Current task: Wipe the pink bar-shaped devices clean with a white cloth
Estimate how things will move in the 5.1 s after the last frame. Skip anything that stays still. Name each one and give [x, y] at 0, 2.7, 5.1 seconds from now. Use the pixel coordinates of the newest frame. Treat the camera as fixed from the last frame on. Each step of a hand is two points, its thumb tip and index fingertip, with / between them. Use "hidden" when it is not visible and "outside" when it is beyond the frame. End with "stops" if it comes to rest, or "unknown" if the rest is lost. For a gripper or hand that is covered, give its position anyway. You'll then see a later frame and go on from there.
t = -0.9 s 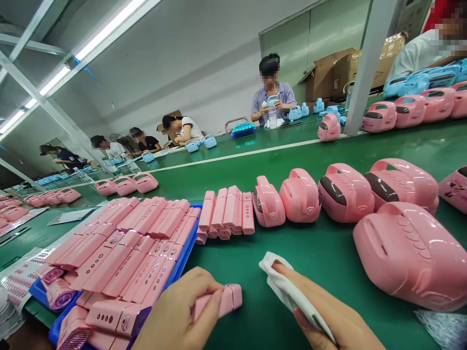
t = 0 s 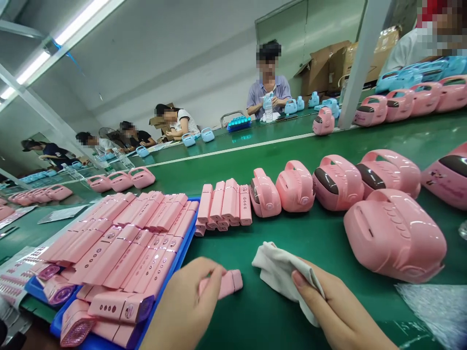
white cloth: [285, 272] [324, 264] [316, 284]
pink bar-shaped device: [220, 286] [297, 279] [301, 269]
right hand: [289, 274]/[268, 250] [302, 251]/[293, 255] [302, 243]/[297, 235]

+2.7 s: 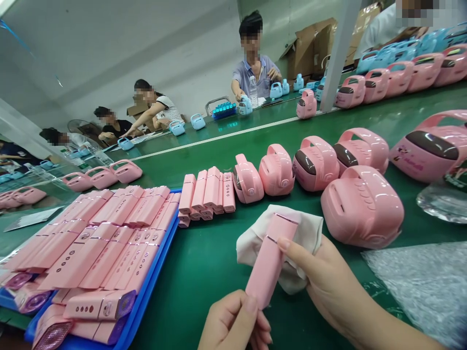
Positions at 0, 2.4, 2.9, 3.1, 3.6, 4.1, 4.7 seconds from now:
white cloth: [296, 243] [292, 262] [288, 260] [285, 264] [281, 268] [255, 300] [251, 321]
pink bar-shaped device: [270, 261] [278, 250] [274, 252] [268, 260] [263, 289] [226, 292] [183, 282]
right hand: [274, 234]/[268, 238] [279, 225]/[276, 218] [274, 226]/[270, 222] [271, 230]/[267, 228] [258, 249]/[256, 251] [256, 333]/[229, 273] [265, 319]/[233, 308]

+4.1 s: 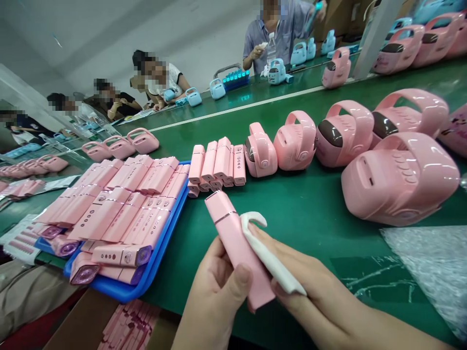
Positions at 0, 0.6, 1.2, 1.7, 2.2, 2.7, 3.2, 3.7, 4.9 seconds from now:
white cloth: [270, 258] [267, 274] [252, 274] [246, 274] [260, 260] [265, 251] [235, 264] [243, 258] [246, 254]
pink bar-shaped device: [239, 249] [196, 238] [214, 241] [210, 243] [227, 254] [242, 255] [219, 247] [222, 257] [230, 257]
left hand: [250, 258]/[250, 228] [188, 246]/[207, 230] [214, 247]/[231, 220] [196, 232]/[233, 234] [225, 237]/[230, 222] [231, 240]/[232, 220] [204, 224]/[224, 211] [202, 231]/[240, 238] [189, 238]/[223, 219]
right hand: [269, 285]/[243, 232] [280, 274]/[249, 261] [260, 309]/[229, 270] [268, 329]/[244, 311] [271, 284]/[244, 255] [270, 279]/[245, 232] [242, 324]/[214, 294] [259, 308]/[240, 312] [256, 308]/[230, 264]

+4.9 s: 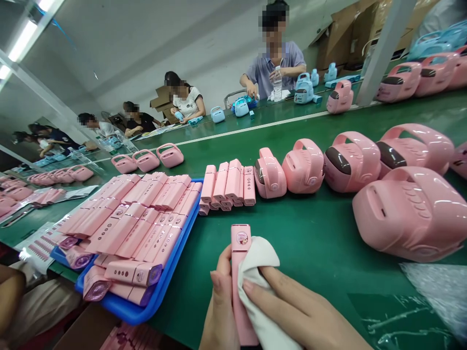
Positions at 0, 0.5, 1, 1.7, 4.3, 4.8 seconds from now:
white cloth: [259, 282] [280, 253] [244, 272] [281, 262] [261, 255] [254, 258]
pink bar-shaped device: [243, 284] [267, 292] [252, 281] [265, 278] [202, 242] [202, 242]
pink bar-shaped device: [133, 272] [133, 272] [133, 272] [133, 272] [248, 298] [241, 303]
left hand: [207, 262]/[235, 241] [237, 294]/[264, 249] [219, 267]/[256, 244] [273, 288]/[247, 243] [233, 259]/[261, 253] [225, 256]/[254, 247]
right hand: [272, 345]/[243, 292] [286, 290]/[268, 243] [262, 345]/[233, 326] [283, 269]/[262, 265] [268, 323]/[248, 267] [267, 347]/[240, 282]

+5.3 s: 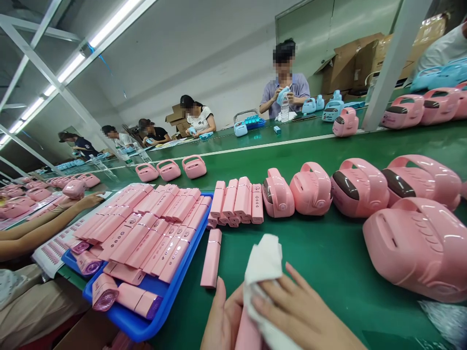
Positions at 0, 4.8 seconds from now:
white cloth: [264, 277] [282, 253]
pink bar-shaped device: [250, 326] [228, 257]
right hand: [284, 341]/[255, 290] [285, 314]/[265, 276]

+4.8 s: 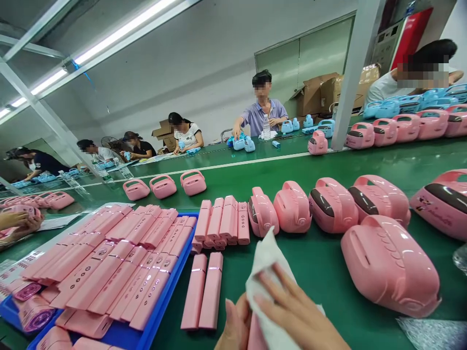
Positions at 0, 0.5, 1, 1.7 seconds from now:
white cloth: [269, 282] [307, 295] [261, 293] [295, 309]
right hand: outside/[252, 313] [304, 260]/[287, 259] [253, 293]/[240, 278] [299, 299]/[265, 277]

